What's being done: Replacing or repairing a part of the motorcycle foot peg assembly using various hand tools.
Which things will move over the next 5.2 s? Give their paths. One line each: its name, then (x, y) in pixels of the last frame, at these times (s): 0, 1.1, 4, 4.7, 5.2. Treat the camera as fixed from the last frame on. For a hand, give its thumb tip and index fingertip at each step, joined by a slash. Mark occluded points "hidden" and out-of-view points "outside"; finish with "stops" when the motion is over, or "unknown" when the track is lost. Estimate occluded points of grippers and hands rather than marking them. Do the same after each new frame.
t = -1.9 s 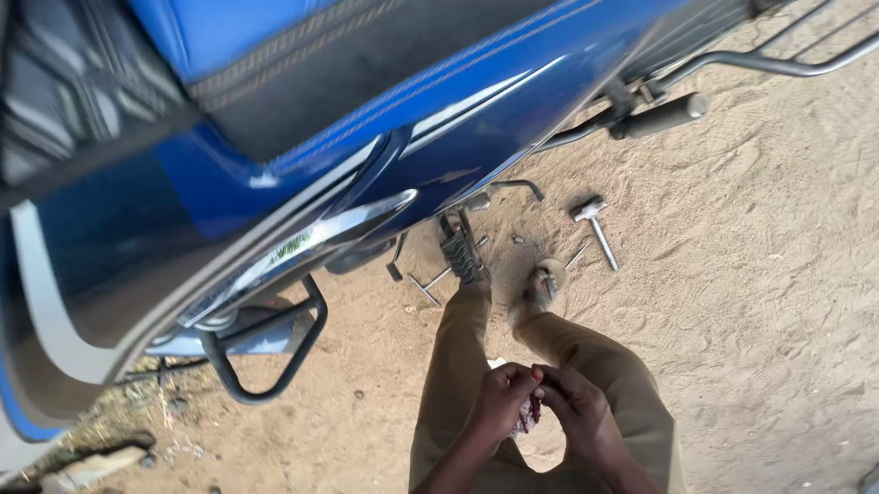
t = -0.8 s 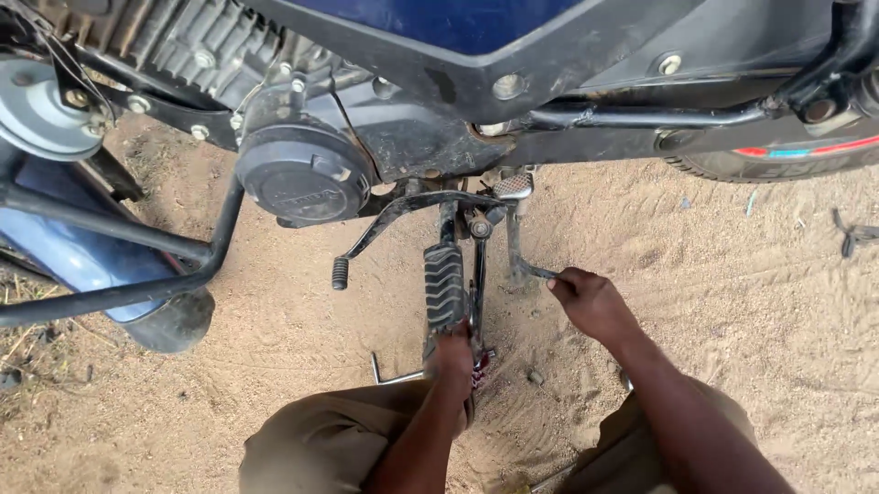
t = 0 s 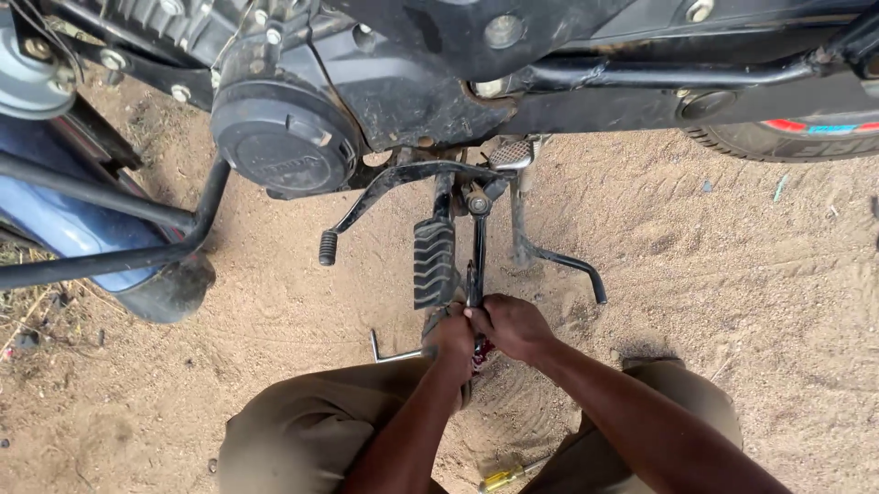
maroon and white rag: (482, 353) (677, 271) hidden (146, 120) (153, 117)
steel hammer with pipe handle: (648, 375) (648, 375) (522, 299) (527, 258) (535, 240)
black motorcycle side stand: (477, 274) (571, 228) (543, 195) stops
left hand: (463, 307)/(477, 314) (621, 253)/(648, 255) unknown
right hand: (472, 311)/(489, 318) (737, 245)/(737, 248) (517, 296)/(516, 264) (506, 259)/(515, 235) (513, 251)/(525, 225)

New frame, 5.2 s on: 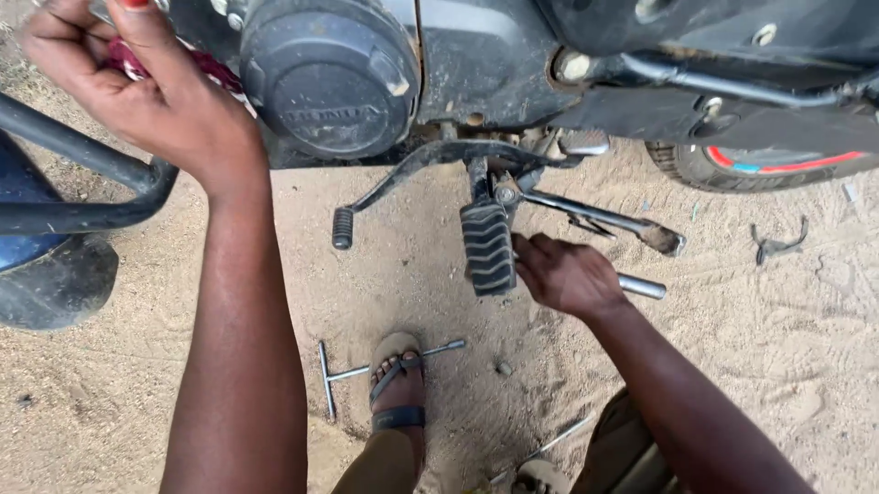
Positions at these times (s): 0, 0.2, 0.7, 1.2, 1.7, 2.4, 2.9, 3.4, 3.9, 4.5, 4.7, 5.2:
maroon and white rag: (158, 62) (164, 66) (170, 69) (166, 61) (165, 64) (169, 71) (134, 50) (155, 52) (177, 54) (184, 48) (177, 46) (174, 49)
steel hammer with pipe handle: (563, 272) (562, 281) (529, 258) (542, 243) (556, 303) (569, 300) (563, 287) (524, 287) (729, 377) (699, 352) (687, 333) (689, 354)
left hand: (132, 17)/(121, 22) (136, 21)/(129, 29) (154, 20)/(138, 20) (160, 20)/(141, 15) (165, 15)/(142, 13) (175, 37)/(146, 20) (144, 30)/(158, 43) (156, 47)/(180, 56) (183, 16)/(195, 34) (183, 7)/(173, 2) stops
right hand: (524, 283)/(527, 257) (520, 283)/(519, 252) (530, 267)/(524, 266) (541, 250)/(523, 248) (513, 295)/(515, 270) (518, 307)/(519, 278) (522, 277)/(531, 248) (532, 312)/(531, 296) (730, 334)/(706, 322) (699, 315)/(672, 310) (699, 299)/(668, 294) (694, 306)/(664, 301)

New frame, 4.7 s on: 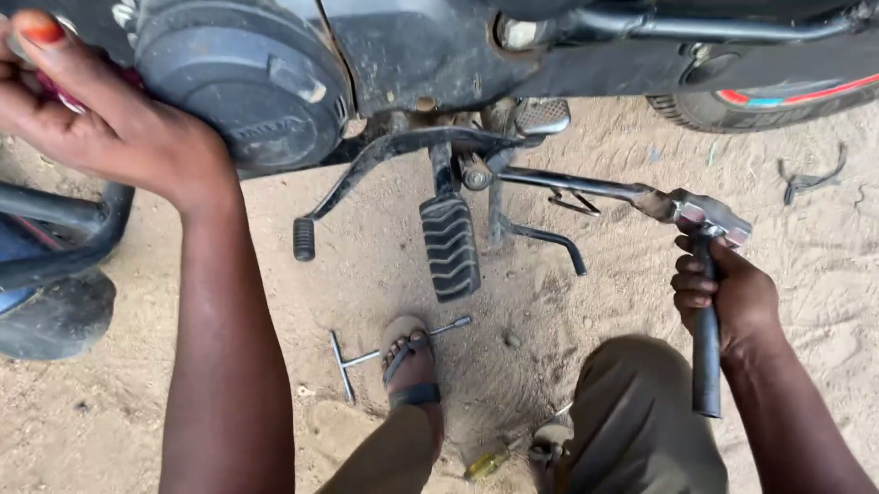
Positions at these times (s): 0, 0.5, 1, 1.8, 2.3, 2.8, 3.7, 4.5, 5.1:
maroon and white rag: (66, 93) (67, 95) (85, 105) (98, 99) (62, 76) (65, 83) (64, 100) (486, 259) (524, 194)
steel hammer with pipe handle: (706, 295) (707, 317) (692, 315) (693, 308) (582, 317) (525, 303) (490, 376) (482, 358) (482, 358)
left hand: (59, 54)/(52, 43) (56, 54)/(51, 39) (68, 57)/(63, 49) (71, 54)/(76, 50) (41, 28)/(42, 26) (29, 33)/(38, 26) (38, 43)/(47, 40) (548, 341)/(570, 301) (559, 216)/(570, 199)
right hand: (719, 256)/(683, 254) (713, 264)/(679, 262) (690, 265)/(663, 261) (700, 245)/(679, 244) (576, 270)/(549, 266) (515, 257)/(506, 254) (478, 330)/(472, 343) (552, 272)/(507, 278) (489, 160)/(478, 153)

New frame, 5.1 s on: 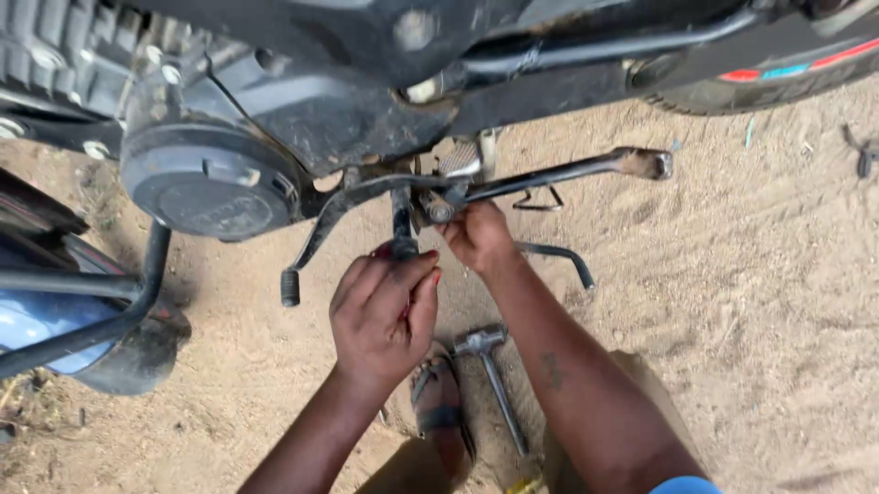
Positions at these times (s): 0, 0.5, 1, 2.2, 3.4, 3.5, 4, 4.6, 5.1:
maroon and white rag: (385, 254) (387, 251) (356, 283) (330, 297) (344, 293) (346, 293) (349, 291) stops
left hand: (433, 269)/(433, 253) (429, 268)/(430, 251) (367, 263)/(352, 240) (330, 279)/(321, 256) (355, 272)/(342, 251) (356, 271)/(344, 250) (359, 270)/(348, 251) (363, 269)/(350, 251) (367, 268)/(356, 251)
right hand: (459, 190)/(447, 186) (465, 190)/(458, 187) (474, 190)/(460, 190) (440, 194)/(430, 191) (452, 188)/(445, 197) (449, 190)/(441, 199) (461, 187)/(452, 195) (456, 191)/(447, 195) (457, 194)/(447, 195)

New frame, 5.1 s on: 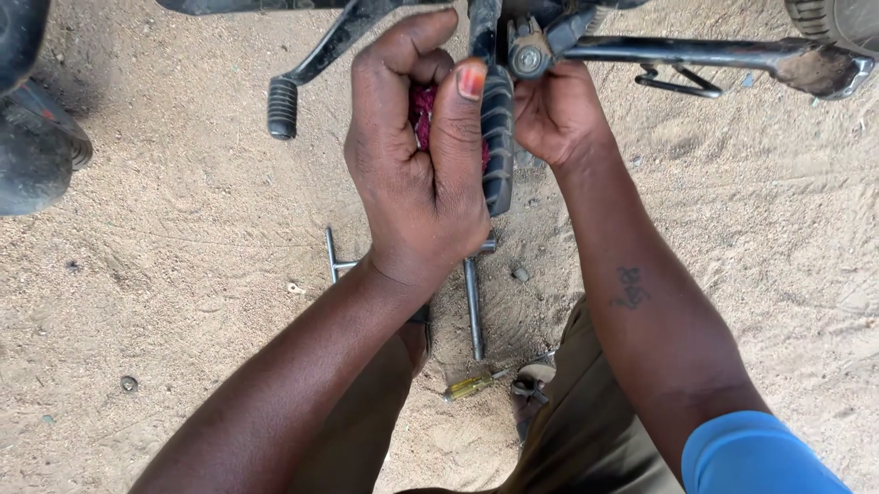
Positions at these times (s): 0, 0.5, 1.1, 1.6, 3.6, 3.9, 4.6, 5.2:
maroon and white rag: (424, 118) (422, 116) (424, 117) (426, 117) hidden (434, 142) (437, 128) (428, 130)
left hand: (466, 80)/(448, 42) (463, 76)/(442, 38) (462, 78)/(442, 41) (465, 81)/(445, 40) (461, 118)/(461, 155) (474, 126)/(461, 132) (478, 90)/(467, 102) (473, 93)/(455, 55)

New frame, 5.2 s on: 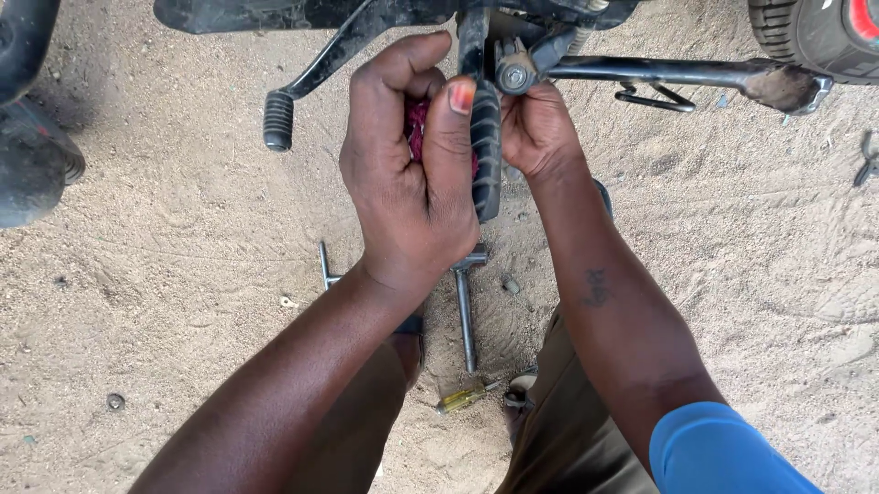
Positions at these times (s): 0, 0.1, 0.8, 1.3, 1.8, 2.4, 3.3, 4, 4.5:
maroon and white rag: (416, 129) (418, 133) (422, 124) (426, 131) (422, 130) (427, 131) hidden (405, 191) hidden
left hand: (457, 95)/(441, 61) (457, 98)/(441, 62) (460, 89)/(444, 55) (467, 103)/(448, 64) (462, 99)/(443, 63) (470, 98)/(450, 61) (427, 190)/(408, 163) (395, 148)/(395, 152) (412, 164)/(394, 150)
right hand: (510, 68)/(498, 63) (509, 62)/(494, 60) (523, 71)/(511, 60) (520, 71)/(504, 64) (523, 75)/(508, 64) (513, 69)/(502, 60) (453, 177)/(431, 184) (445, 201)/(431, 172) (550, 73)/(539, 63)

